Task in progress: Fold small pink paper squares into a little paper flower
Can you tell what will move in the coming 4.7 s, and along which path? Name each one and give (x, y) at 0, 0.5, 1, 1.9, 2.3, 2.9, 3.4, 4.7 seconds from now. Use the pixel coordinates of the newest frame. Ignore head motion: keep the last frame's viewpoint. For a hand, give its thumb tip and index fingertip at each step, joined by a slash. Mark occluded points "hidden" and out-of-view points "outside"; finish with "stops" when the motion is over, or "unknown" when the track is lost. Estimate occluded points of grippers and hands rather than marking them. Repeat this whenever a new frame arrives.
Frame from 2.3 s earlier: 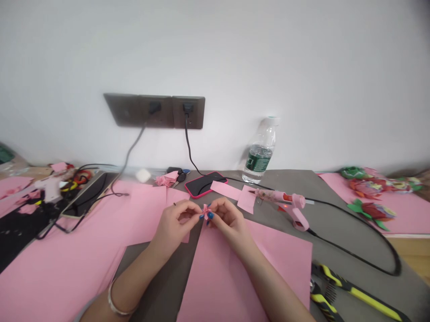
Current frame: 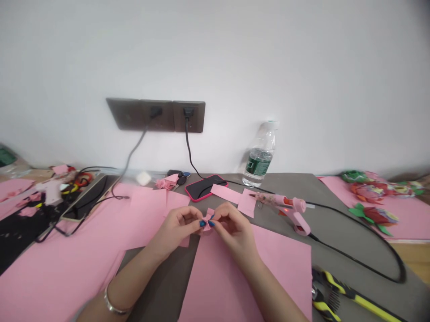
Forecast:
left hand: (209, 221)/(203, 225) (201, 219)/(204, 224) (199, 217)/(205, 223) (199, 220)/(207, 225) (199, 219)/(206, 224) (199, 217)/(201, 220) (197, 217)/(201, 225) (202, 218)/(207, 226)

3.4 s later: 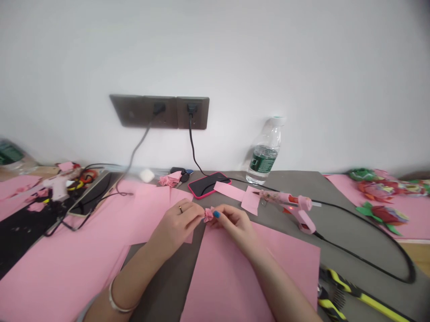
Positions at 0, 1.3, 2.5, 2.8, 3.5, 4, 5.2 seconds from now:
left hand: (200, 213)/(204, 221) (205, 215)/(210, 223) (206, 215)/(207, 216) (211, 212)/(206, 214) (204, 211)/(204, 213) (212, 214)/(208, 218) (215, 217)/(203, 217)

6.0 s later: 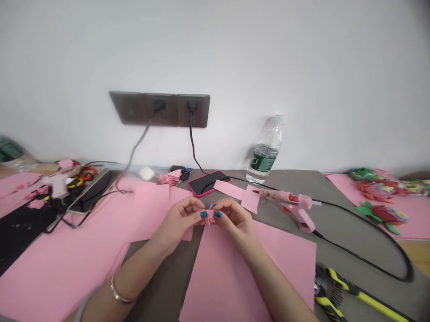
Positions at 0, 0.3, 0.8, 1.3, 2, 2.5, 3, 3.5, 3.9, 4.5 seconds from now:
left hand: (209, 211)/(204, 210) (208, 209)/(203, 208) (209, 211)/(204, 209) (210, 212)/(202, 213) (210, 214)/(209, 214) (208, 209)/(201, 210) (209, 210)/(202, 209) (207, 207)/(191, 211) (206, 209)/(200, 213) (207, 214)/(210, 213)
right hand: (217, 210)/(215, 211) (217, 214)/(208, 217) (215, 216)/(207, 221) (214, 216)/(209, 222) (221, 212)/(215, 217) (216, 214)/(207, 218) (218, 213)/(209, 217) (215, 215)/(208, 222) (218, 214)/(211, 221) (220, 212)/(216, 219)

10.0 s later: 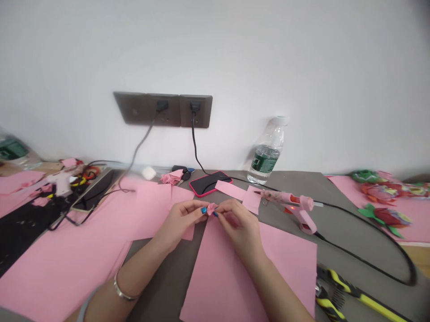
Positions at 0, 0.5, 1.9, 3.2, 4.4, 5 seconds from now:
left hand: (209, 208)/(213, 205) (211, 212)/(213, 208) (214, 216)/(210, 217) (212, 210)/(210, 206) (212, 214)/(211, 210) (213, 216)/(210, 210)

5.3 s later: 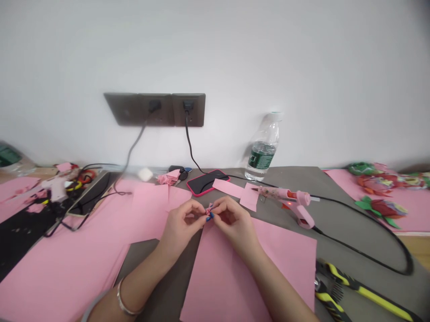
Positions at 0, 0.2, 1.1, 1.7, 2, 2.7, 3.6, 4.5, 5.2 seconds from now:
small pink paper flower: (209, 211) (209, 210) (207, 213) (206, 213) (206, 214) (204, 216) (205, 219) (203, 207) (209, 208)
left hand: (208, 216)/(205, 216) (207, 215)/(207, 217) (208, 212)/(202, 225) (206, 212)/(201, 224) (207, 210)/(204, 223) (205, 211)/(198, 228) (203, 217)/(195, 226) (200, 205)/(199, 213) (203, 208)/(203, 218)
right hand: (213, 213)/(213, 218) (214, 213)/(215, 219) (212, 215)/(214, 221) (212, 214)/(211, 216) (212, 212)/(212, 215) (209, 217)/(209, 220) (207, 219)/(205, 225) (214, 209)/(214, 208) (211, 209)/(214, 208)

